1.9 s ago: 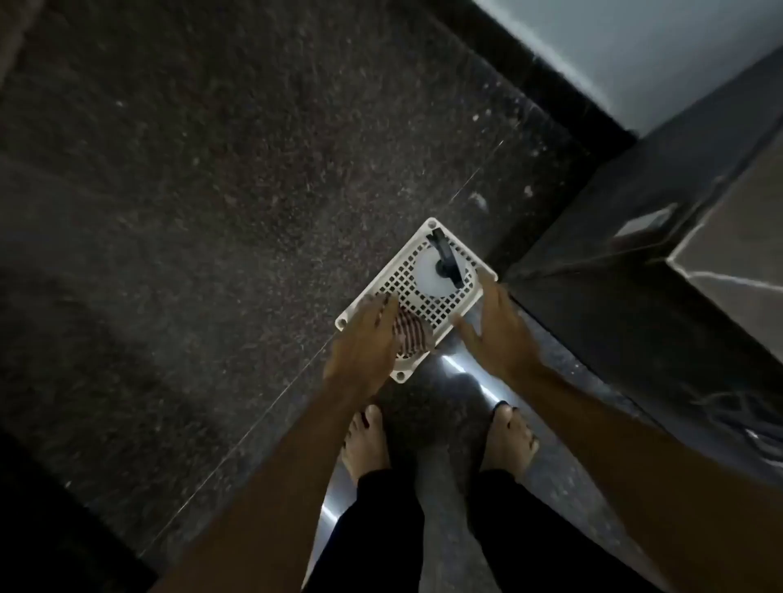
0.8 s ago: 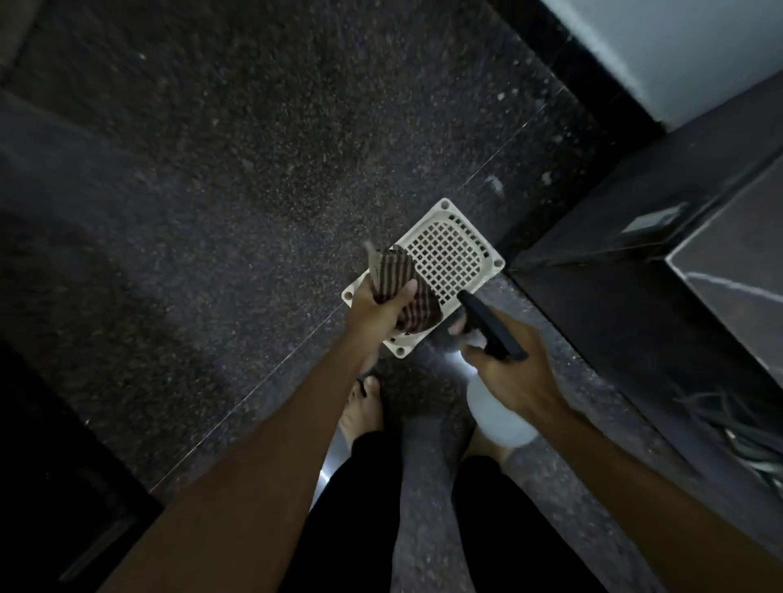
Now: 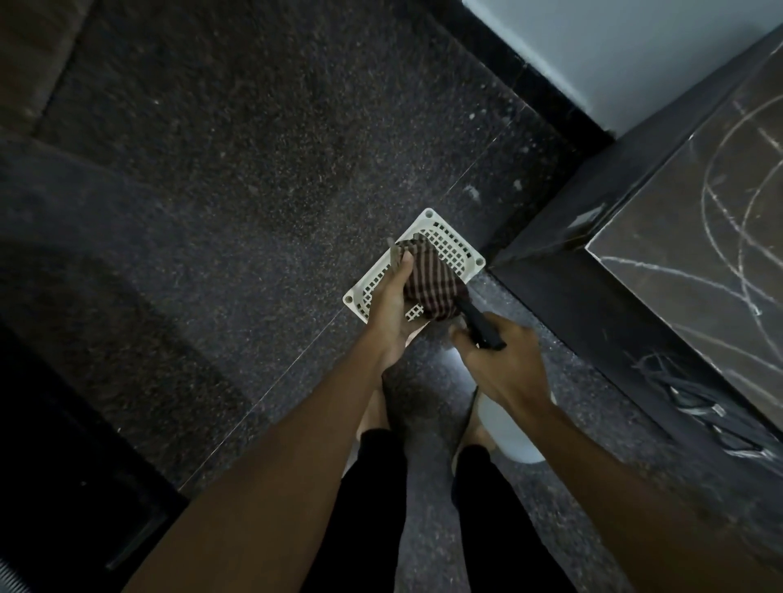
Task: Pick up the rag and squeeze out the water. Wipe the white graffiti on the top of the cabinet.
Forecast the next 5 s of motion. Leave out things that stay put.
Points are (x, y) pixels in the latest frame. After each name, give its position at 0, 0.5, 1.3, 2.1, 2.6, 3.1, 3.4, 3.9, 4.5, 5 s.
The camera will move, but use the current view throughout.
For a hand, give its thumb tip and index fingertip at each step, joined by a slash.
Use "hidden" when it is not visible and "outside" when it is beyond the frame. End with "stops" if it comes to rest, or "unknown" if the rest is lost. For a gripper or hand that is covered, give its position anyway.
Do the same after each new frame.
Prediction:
brown checkered rag: (433, 280) (432, 284) (435, 279) (391, 287) (378, 291) (397, 304) (450, 314) (663, 332) outside outside
white spray bottle with black nozzle: (508, 403) (517, 414) (513, 395) (460, 277) (429, 255) (436, 263) stops
left hand: (410, 256)/(414, 258) (412, 258)/(417, 264) (419, 250)/(421, 257) (369, 262)/(375, 273) (359, 277)/(374, 281) (379, 286)/(386, 289) (434, 284)/(437, 284) (680, 282)/(652, 297) outside outside
right hand: (457, 329)/(472, 352) (470, 342)/(475, 362) (461, 336)/(480, 354) (437, 257)/(444, 263) (410, 246)/(427, 249) (442, 288)/(455, 263) (487, 288)/(462, 293) (704, 340)/(666, 314) outside outside

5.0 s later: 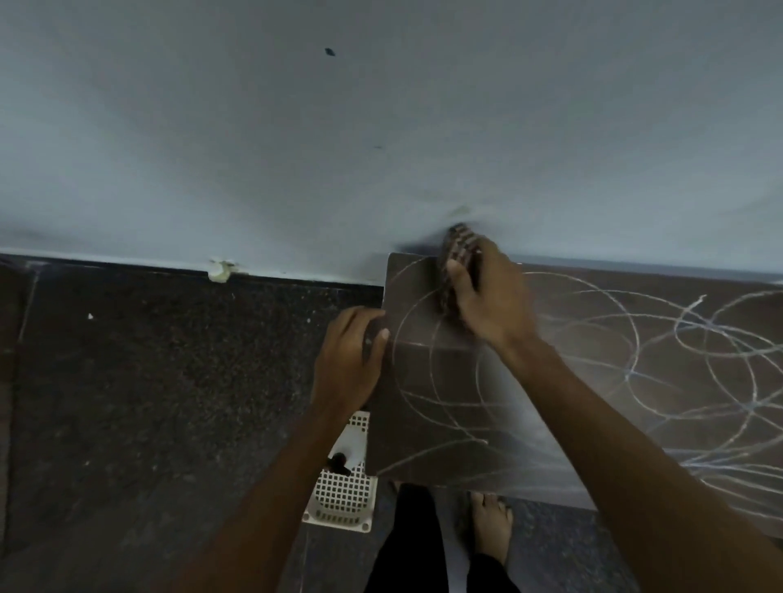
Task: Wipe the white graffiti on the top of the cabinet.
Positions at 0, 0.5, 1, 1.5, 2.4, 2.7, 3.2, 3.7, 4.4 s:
brown checkered rag: (458, 263) (408, 256) (426, 313) (395, 316) (384, 426) (391, 383) (380, 405) (389, 413) (395, 452)
left hand: (382, 328)/(379, 315) (366, 281)/(371, 258) (370, 295)/(394, 255) (371, 295)/(398, 252) (427, 338)/(422, 265) (426, 342)/(420, 266) (427, 348)/(419, 265) stops
right hand: (455, 256)/(469, 241) (410, 291)/(413, 263) (446, 359)/(437, 319) (401, 356)/(393, 323) (401, 470)/(385, 431) (411, 424)/(397, 382) (400, 438)/(386, 411) (407, 455)/(396, 421) (422, 484)/(404, 462)

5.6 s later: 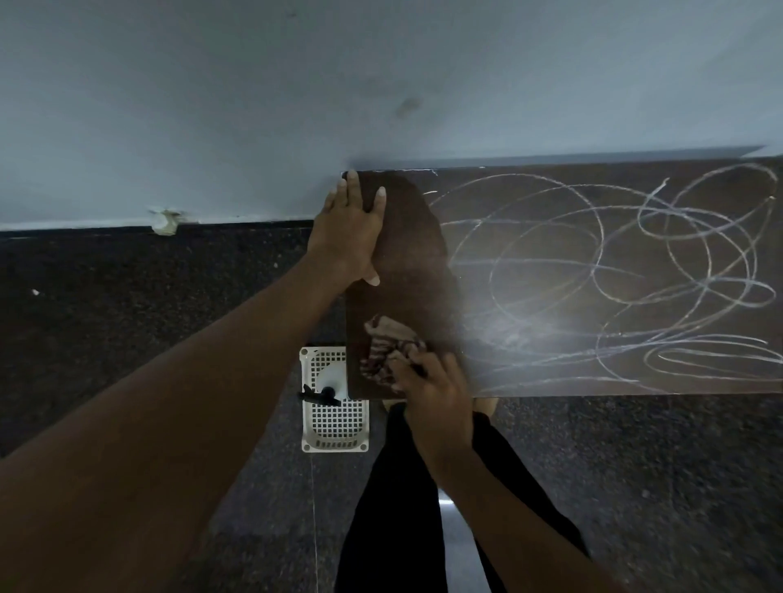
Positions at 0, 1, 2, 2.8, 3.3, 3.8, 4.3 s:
brown checkered rag: (390, 351) (516, 362) (534, 333) (478, 300) (425, 257) (424, 352) (404, 190)
left hand: (377, 282)/(378, 181) (414, 335)/(392, 219) (410, 336)/(390, 221) (418, 333)/(396, 217) (412, 333)/(388, 218) (404, 338)/(392, 218) (392, 340)/(376, 218)
right hand: (406, 386)/(396, 361) (531, 411)/(521, 376) (549, 387)/(546, 344) (508, 346)/(489, 303) (456, 298)/(433, 267) (458, 373)/(434, 353) (429, 193)/(419, 173)

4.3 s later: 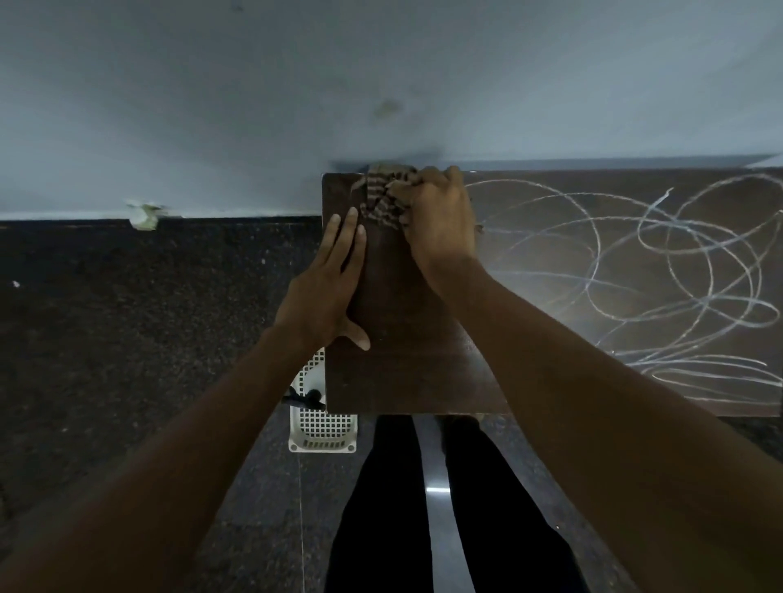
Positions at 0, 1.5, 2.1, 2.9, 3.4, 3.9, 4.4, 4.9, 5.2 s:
brown checkered rag: (388, 196) (389, 186) (399, 181) (350, 180) (528, 184) (464, 220) (458, 296) (514, 207) (429, 345)
left hand: (372, 354)/(357, 225) (381, 337)/(364, 206) (384, 333)/(346, 206) (382, 333)/(347, 207) (383, 336)/(348, 207) (377, 341)/(374, 205) stops
right hand: (415, 200)/(404, 178) (412, 204)/(402, 176) (435, 204)/(418, 163) (364, 179)/(360, 161) (561, 210)/(546, 180) (487, 265)/(479, 227) (492, 339)/(474, 302) (535, 238)/(523, 206) (447, 401)/(438, 355)

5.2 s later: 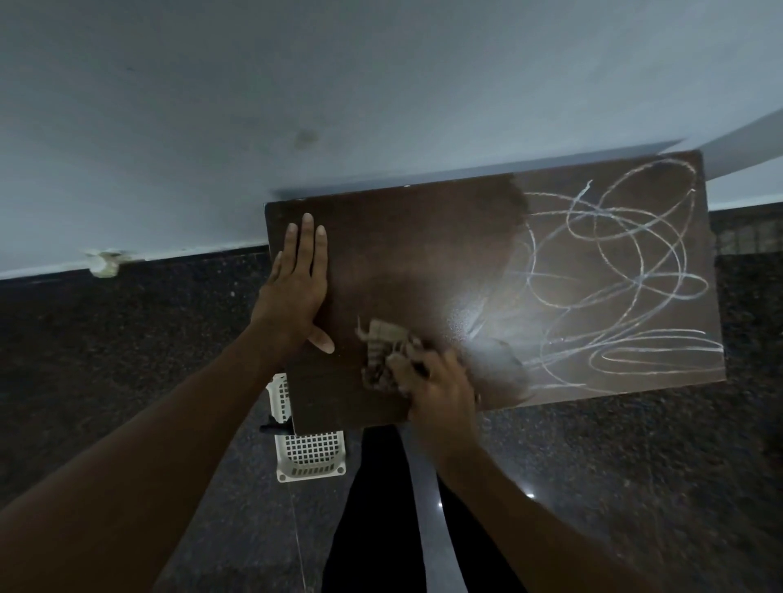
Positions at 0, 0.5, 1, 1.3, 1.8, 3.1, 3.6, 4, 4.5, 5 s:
brown checkered rag: (388, 355) (387, 280) (334, 332) (382, 385) (451, 219) (478, 198) (510, 373) (493, 269) (472, 192) (280, 277)
left hand: (334, 359)/(314, 227) (337, 359)/(314, 228) (312, 281)/(303, 213) (368, 313)/(382, 226) (356, 344)/(388, 238) (346, 344)/(391, 231) (348, 341)/(390, 233) (346, 339)/(389, 232) (355, 340)/(376, 231) (251, 277)/(262, 226)
right hand: (412, 407)/(396, 364) (420, 312)/(403, 276) (370, 368)/(345, 335) (408, 412)/(391, 391) (470, 233)/(472, 216) (502, 215)/(501, 190) (527, 420)/(518, 389) (511, 299)/(512, 281) (480, 210)/(484, 178) (311, 317)/(293, 286)

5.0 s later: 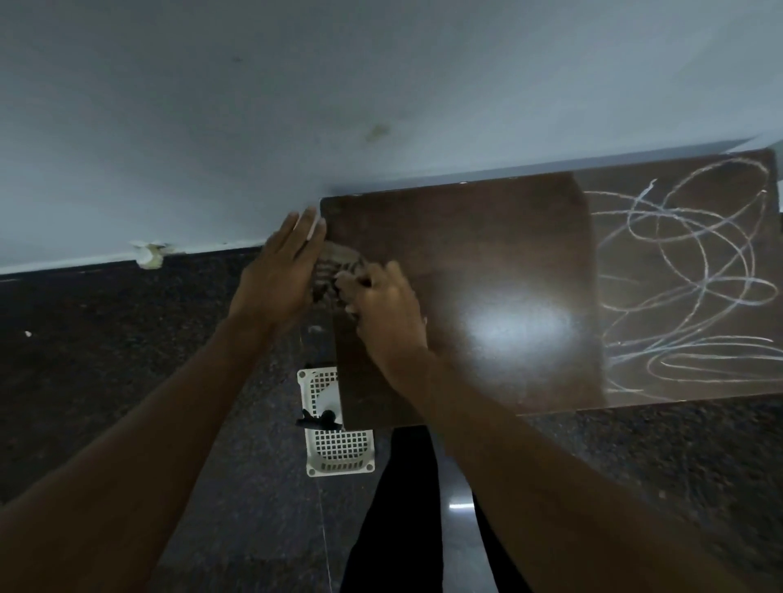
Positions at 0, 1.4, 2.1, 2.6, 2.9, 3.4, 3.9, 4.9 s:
brown checkered rag: (335, 273) (634, 177) (562, 178) (669, 165) (494, 204) (558, 227) (473, 243) (473, 266)
left hand: (307, 272)/(318, 221) (405, 325)/(439, 219) (389, 339)/(436, 225) (388, 338)/(436, 222) (384, 344)/(434, 226) (400, 327)/(442, 211) stops
right hand: (364, 313)/(348, 282) (648, 203)/(644, 189) (581, 206)/(575, 173) (677, 193)/(672, 165) (503, 250)/(503, 213) (582, 270)/(580, 241) (485, 298)/(483, 255) (477, 306)/(472, 283)

